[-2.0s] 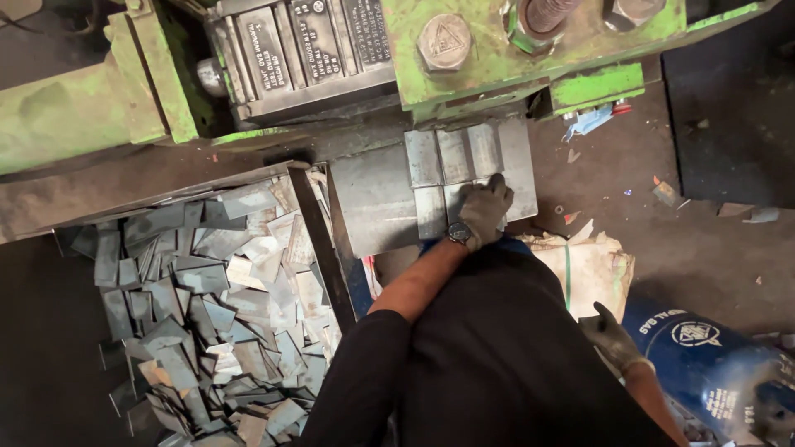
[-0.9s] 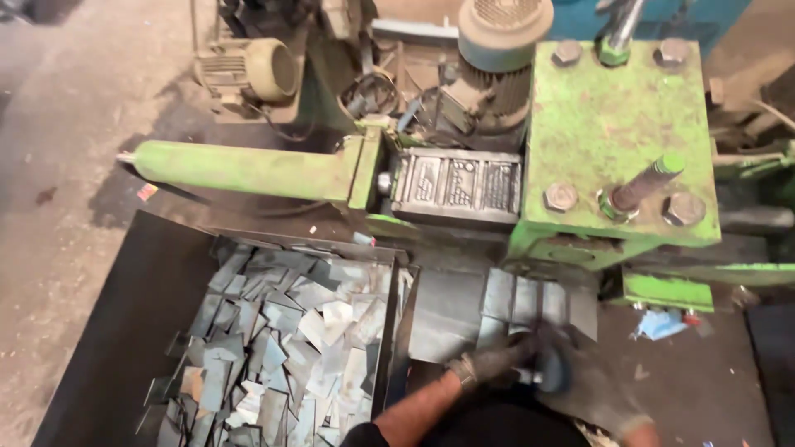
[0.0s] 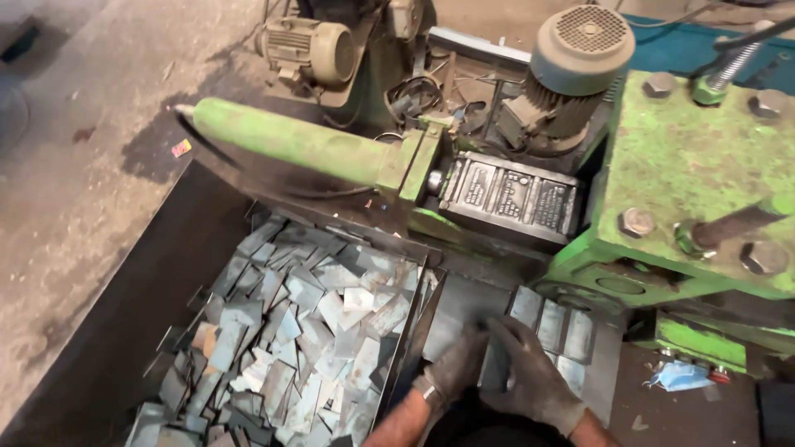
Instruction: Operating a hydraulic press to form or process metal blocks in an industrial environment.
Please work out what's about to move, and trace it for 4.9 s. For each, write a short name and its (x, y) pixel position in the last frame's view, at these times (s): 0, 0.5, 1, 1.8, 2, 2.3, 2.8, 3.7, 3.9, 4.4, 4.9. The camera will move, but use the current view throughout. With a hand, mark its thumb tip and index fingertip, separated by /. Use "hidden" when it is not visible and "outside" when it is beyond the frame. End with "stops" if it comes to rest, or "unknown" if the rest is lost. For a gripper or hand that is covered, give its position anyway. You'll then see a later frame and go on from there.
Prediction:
rectangular steel plate: (496, 363) (493, 309) (472, 180) (480, 177) stops
rectangular steel plate: hidden hidden hidden hidden (547, 169) (554, 192) stops
left hand: (480, 327)/(499, 326) (429, 295)/(419, 289) (428, 299)/(418, 292) (429, 297)/(419, 294) (428, 296)/(418, 294) (429, 295)/(418, 291) (429, 297)/(418, 293) (426, 298)/(415, 292) (428, 295)/(417, 290) (431, 290)/(418, 288) (441, 286)/(427, 283)
right hand: (487, 395)/(492, 316) (481, 339)/(489, 268) (459, 207)/(460, 149) (513, 214)/(508, 157) (530, 211)/(531, 160) (548, 211)/(541, 170) (517, 195)/(527, 169) (471, 194)/(479, 171) (470, 190)/(478, 166) (495, 295)/(501, 268) (666, 337)/(671, 341)

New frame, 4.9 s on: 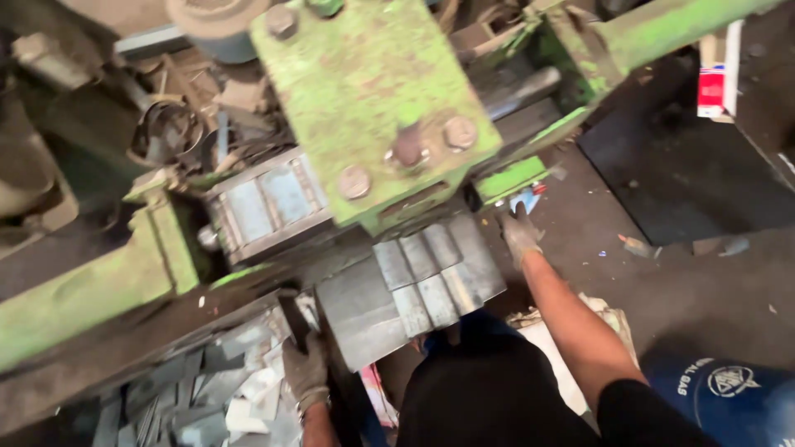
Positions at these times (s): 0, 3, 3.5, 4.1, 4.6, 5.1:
bunch of flat steel blanks: hidden hidden outside outside (381, 328) (418, 339)
left hand: (312, 333)/(302, 336) outside outside outside (354, 324)/(372, 291) (416, 329)/(418, 294)

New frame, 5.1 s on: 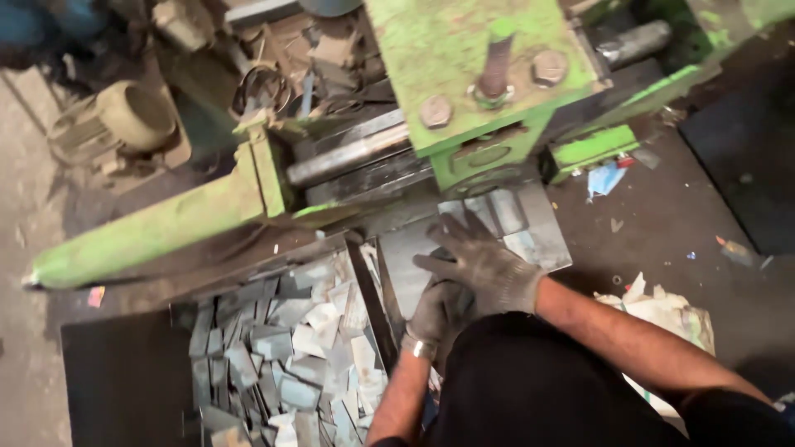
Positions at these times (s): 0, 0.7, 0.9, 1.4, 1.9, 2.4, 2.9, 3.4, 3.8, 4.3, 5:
rectangular steel plate: hidden (570, 64) (570, 64) (570, 64) (570, 64) (570, 64) hidden hidden hidden hidden (589, 97)
rectangular steel plate: hidden (610, 49) (610, 49) (610, 49) (610, 49) (631, 28) (532, 246) (517, 249) (517, 252) (512, 245) (512, 245)
bunch of flat steel blanks: (455, 296) (472, 273) (484, 270) (507, 278) (411, 319) (371, 374) (370, 360) (377, 354) stops
left hand: (454, 286)/(462, 254) (461, 277)/(473, 257) (476, 278)/(485, 252) (485, 274)/(479, 244) (431, 315)/(397, 304) (382, 357)/(349, 368) (385, 353)/(356, 352) (387, 350)/(365, 345) stops
right hand: (460, 323)/(419, 259) (490, 334)/(459, 249) (508, 329)/(469, 245) (534, 308)/(488, 254) (602, 89)/(614, 67) (651, 34)/(650, 31) (551, 254)/(551, 255) (525, 256)/(525, 236) (515, 276)/(518, 239) (566, 96)/(587, 79) (607, 112)/(600, 97)

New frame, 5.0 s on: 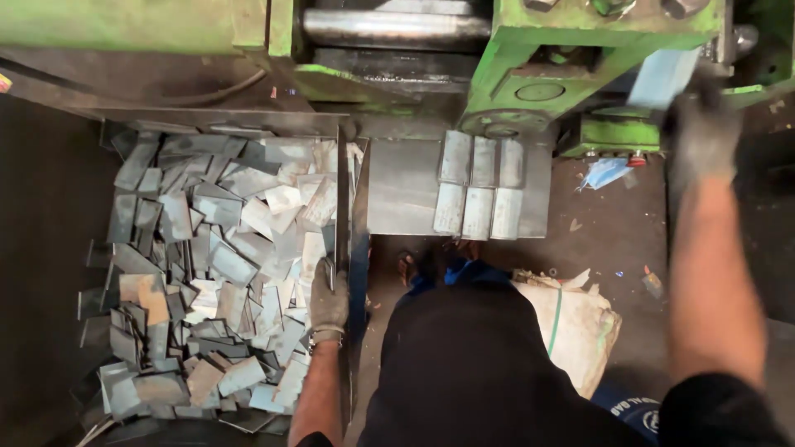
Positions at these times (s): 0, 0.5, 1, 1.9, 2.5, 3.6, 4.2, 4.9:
rectangular steel plate: hidden hidden hidden hidden hidden (461, 220) (449, 208) (435, 219)
rectangular steel plate: (662, 77) (481, 214) (473, 212) (481, 211) stops
bunch of flat steel blanks: (330, 273) (331, 252) (330, 265) (326, 274) (320, 271) (331, 274) (328, 280) (568, 244)
left hand: (341, 272)/(321, 260) (344, 273)/(326, 259) (343, 277)/(323, 265) (342, 273)/(317, 260) (336, 270)/(306, 260) (343, 273)/(321, 263) (346, 276)/(315, 262) (546, 235)/(548, 233)
right hand: (677, 100)/(676, 80) (493, 234)/(495, 218) (469, 239)/(475, 213) (562, 144)/(578, 139) (620, 20)/outside (457, 221)/(464, 203) (438, 239)/(448, 196) (602, 251)/(612, 188)

